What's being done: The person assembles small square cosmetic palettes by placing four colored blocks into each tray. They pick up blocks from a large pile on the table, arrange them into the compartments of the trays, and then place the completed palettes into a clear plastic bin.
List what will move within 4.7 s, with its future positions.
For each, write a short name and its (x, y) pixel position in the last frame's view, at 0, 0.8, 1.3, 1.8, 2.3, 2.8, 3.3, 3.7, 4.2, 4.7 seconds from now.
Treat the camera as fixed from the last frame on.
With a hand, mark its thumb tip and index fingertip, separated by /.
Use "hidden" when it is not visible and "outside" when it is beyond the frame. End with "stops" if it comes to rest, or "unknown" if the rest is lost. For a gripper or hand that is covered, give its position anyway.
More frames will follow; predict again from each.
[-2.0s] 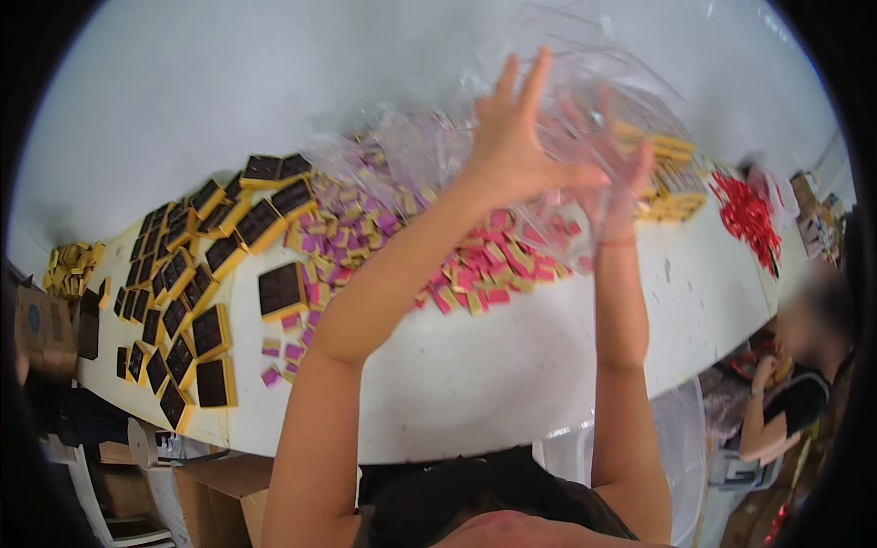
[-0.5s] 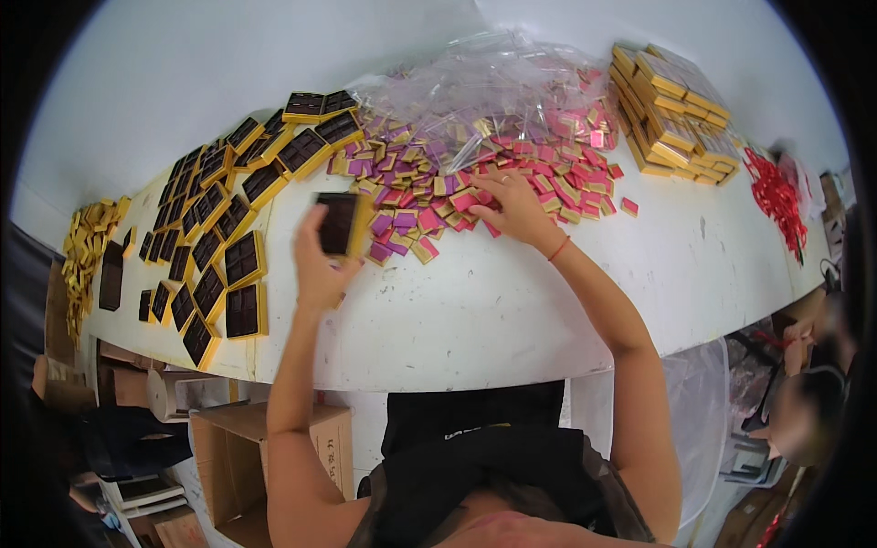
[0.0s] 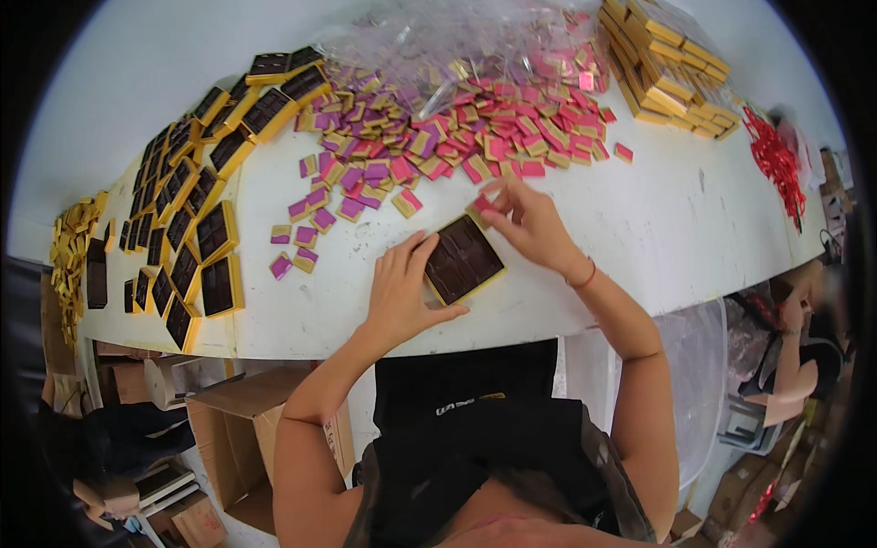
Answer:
gold tray with dark compartments: (462, 259) (482, 283) (482, 283) (482, 283) (482, 283) (482, 283) (481, 285) stops
pink and gold block: (481, 210) (463, 267) stops
purple and gold block: (370, 196) (370, 196) (445, 235) (495, 266) stops
purple and gold block: (351, 208) (351, 208) (351, 208) (353, 211) (411, 252) (503, 291) (468, 305) stops
pink and gold block: hidden hidden hidden hidden hidden hidden (365, 185) (386, 173) (501, 301) (500, 305)
clear plastic lid: hidden hidden hidden hidden hidden hidden hidden hidden (412, 96) (477, 211)
left hand: (463, 313)/(436, 237) (421, 264)/(405, 245) (421, 250)/(427, 236) (351, 217)/(341, 204) (397, 253)/(400, 236) (377, 210)/(378, 198) (385, 189)/(374, 155) (399, 170)/(399, 170) (431, 119)/(401, 88) (472, 261)/(470, 174)
right hand: (489, 213)/(481, 190) (476, 286)/(471, 259) (492, 255)/(476, 229) (501, 273)/(488, 262) (503, 292)/(499, 263) (515, 290)/(502, 279) (480, 314)/(473, 304) (498, 291)/(494, 265) (510, 307)/(495, 297) (503, 337)/(516, 271)

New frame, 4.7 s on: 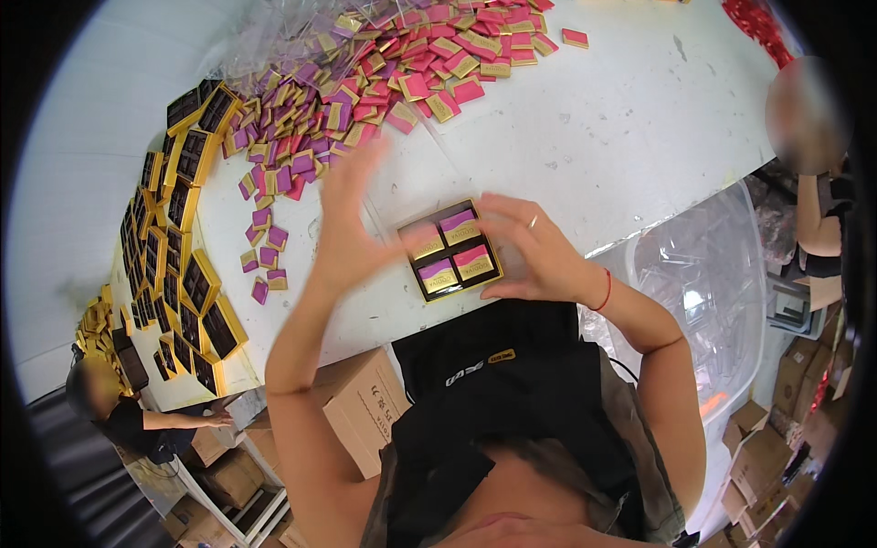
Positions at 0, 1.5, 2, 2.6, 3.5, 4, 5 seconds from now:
gold tray with dark compartments: (449, 251) hidden outside outside hidden hidden hidden
gold tray with dark compartments: (223, 326) (223, 326) (225, 349) (237, 344) (419, 213) (415, 211) (401, 212)
pink and gold block: hidden hidden hidden (497, 136) (473, 141) (418, 203) (379, 203)
clear plastic lid: (406, 171) hidden outside hidden hidden hidden hidden
left hand: (423, 226)/(380, 136) (257, 302)/(248, 294) (228, 304)/(195, 322) (250, 340)/(227, 353) (439, 272)/(408, 195) (429, 264)/(394, 216) (349, 188)/(361, 180)

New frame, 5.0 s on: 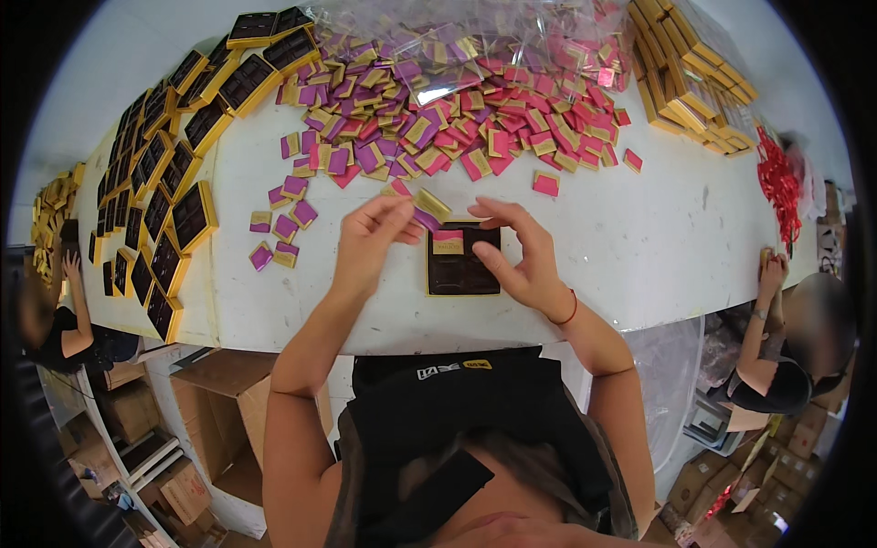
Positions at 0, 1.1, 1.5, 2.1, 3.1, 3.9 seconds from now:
purple and gold block: (430, 210) (476, 243) stops
pink and gold block: hidden (412, 165) (448, 262) (441, 281) (475, 276) (482, 277)
purple and gold block: hidden hidden (455, 200) (455, 200) (455, 200) (440, 247)
left hand: (407, 205)/(417, 200) (417, 170)/(413, 153) (433, 258)/(442, 254) (430, 297)/(442, 293) (450, 294)/(438, 224) (434, 230)/(438, 211)
right hand: (473, 250)/(475, 199) (478, 260)/(474, 236) (486, 286)/(476, 237) (461, 295)/(448, 273) (485, 303)/(470, 279) (476, 288)/(485, 246)

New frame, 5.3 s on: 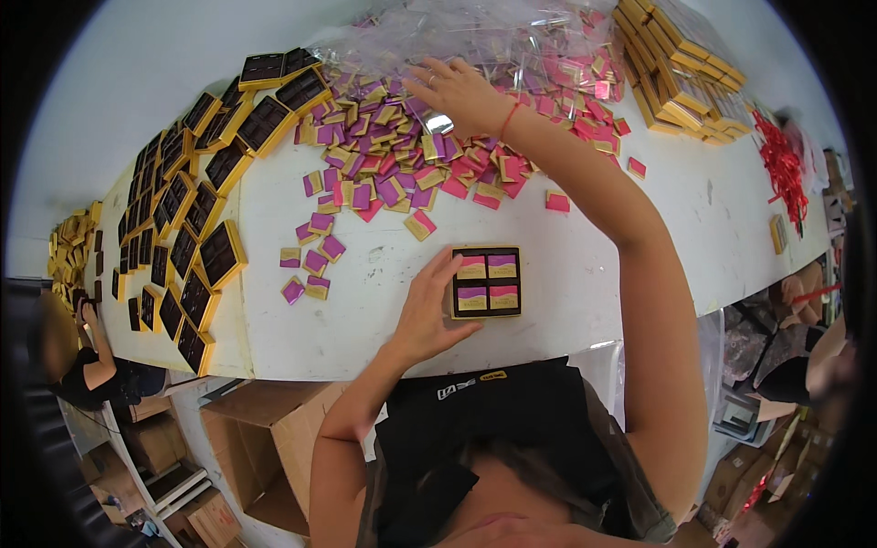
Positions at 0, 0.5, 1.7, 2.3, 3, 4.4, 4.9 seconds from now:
gold tray with dark compartments: (485, 282) (486, 284) (516, 282) (684, 82) hidden hidden hidden
gold tray with dark compartments: (222, 253) (222, 253) (217, 277) (217, 261) (482, 290) (475, 297) (476, 299)
pink and gold block: (471, 267) (471, 267) (510, 264) hidden hidden hidden hidden
pink and gold block: (503, 297) (503, 297) (528, 304) hidden hidden hidden hidden
purple and gold block: (471, 299) (471, 299) (501, 292) hidden hidden hidden hidden
pink and gold block: (556, 201) (556, 201) (556, 201) (556, 201) (563, 206) (468, 283) (465, 278)
clear plastic lid: (433, 107) (504, 258) (516, 280) (685, 78) hidden hidden hidden
left hand: (475, 325)/(457, 257) (482, 323)/(457, 259) (292, 270)/(242, 242) (231, 261)/(210, 259) (475, 342)/(459, 256) (484, 329)/(465, 253) (487, 331)/(481, 275)
right hand: (451, 116)/(404, 86) (526, 311)/(513, 262) (514, 318)/(506, 269) (666, 71)/(686, 62) (564, 217)/(557, 197) (488, 282)/(467, 265) (447, 181)/(428, 170)

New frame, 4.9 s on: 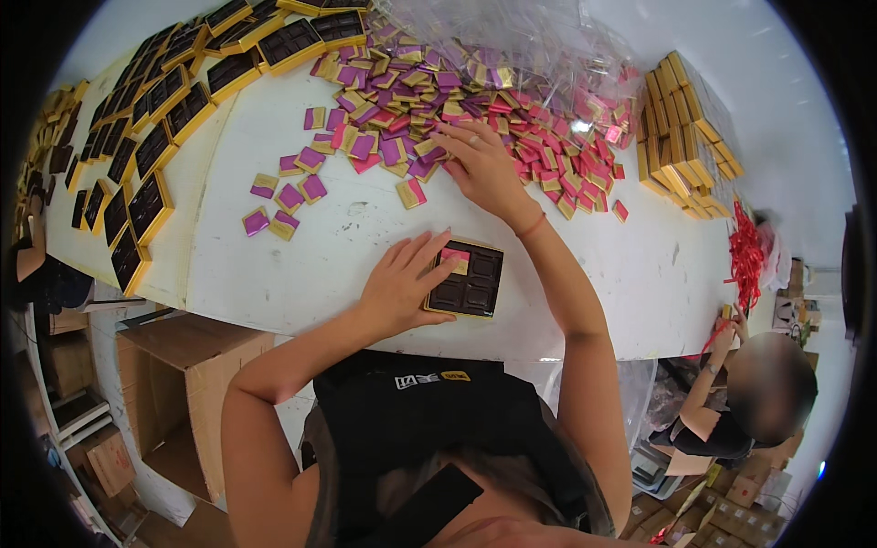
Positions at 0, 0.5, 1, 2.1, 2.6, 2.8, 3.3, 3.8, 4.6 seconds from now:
purple and gold block: (430, 151) (505, 247) (477, 264) (479, 256) stops
pink and gold block: hidden hidden hidden (491, 264) (473, 290) stops
purple and gold block: hidden hidden hidden hidden hidden hidden (455, 115) (459, 269) (446, 282)
left hand: (445, 318)/(461, 260) (443, 318)/(455, 258) (440, 316)/(451, 256) (439, 317)/(453, 253) (439, 317)/(450, 255) (438, 314)/(449, 254) (439, 311)/(451, 249) (439, 314)/(449, 245) (441, 312)/(444, 235)
right hand: (454, 160)/(443, 142) (507, 244)/(496, 230) (488, 275)/(479, 260) (493, 269)/(486, 252) (479, 307)/(473, 292) (478, 307)/(471, 289) (460, 122)/(458, 114) (472, 272)/(471, 256) (456, 285)/(458, 280)

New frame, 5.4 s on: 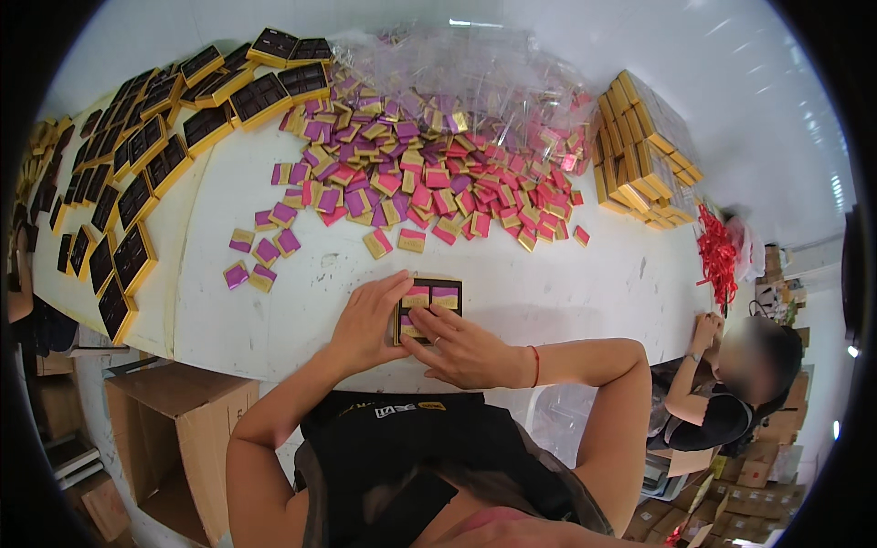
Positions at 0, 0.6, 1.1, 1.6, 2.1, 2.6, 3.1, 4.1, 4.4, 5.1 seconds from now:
gold tray with dark compartments: (428, 312) (429, 311) (426, 307) (430, 305) (513, 271) (678, 209) hidden hidden hidden hidden
gold tray with dark compartments: (167, 163) (167, 163) (167, 163) (167, 163) (167, 163) (167, 163) (168, 172) (421, 330) (432, 332) (438, 329)
pink and gold block: (440, 324) (440, 324) (440, 324) (440, 324) (528, 287) hidden hidden hidden hidden hidden
purple and gold block: (412, 326) (413, 323) (413, 323) (413, 323) (498, 268) hidden hidden hidden hidden hidden
pink and gold block: hidden hidden hidden hidden hidden hidden hidden (434, 254) (398, 308) (410, 316)
clear plastic lid: hidden (518, 48) (428, 304) (430, 304) (514, 270) (678, 206) hidden hidden hidden hidden
left hand: (411, 347)/(409, 282) (413, 351)/(410, 281) (410, 345)/(403, 268) (412, 349)/(399, 268) (398, 342)/(391, 275) (372, 299)/(368, 259) (182, 183)/(176, 179) (392, 376)/(392, 309) (406, 366)/(392, 318) (409, 365)/(412, 316)
right hand: (429, 364)/(410, 334) (527, 56)/(526, 37) (432, 287)/(421, 268) (423, 288)/(424, 266) (512, 306)/(527, 252) (692, 202)/(696, 199) (521, 232)/(526, 211) (431, 260)/(435, 247) (409, 311)/(408, 304) (382, 211)/(392, 192)

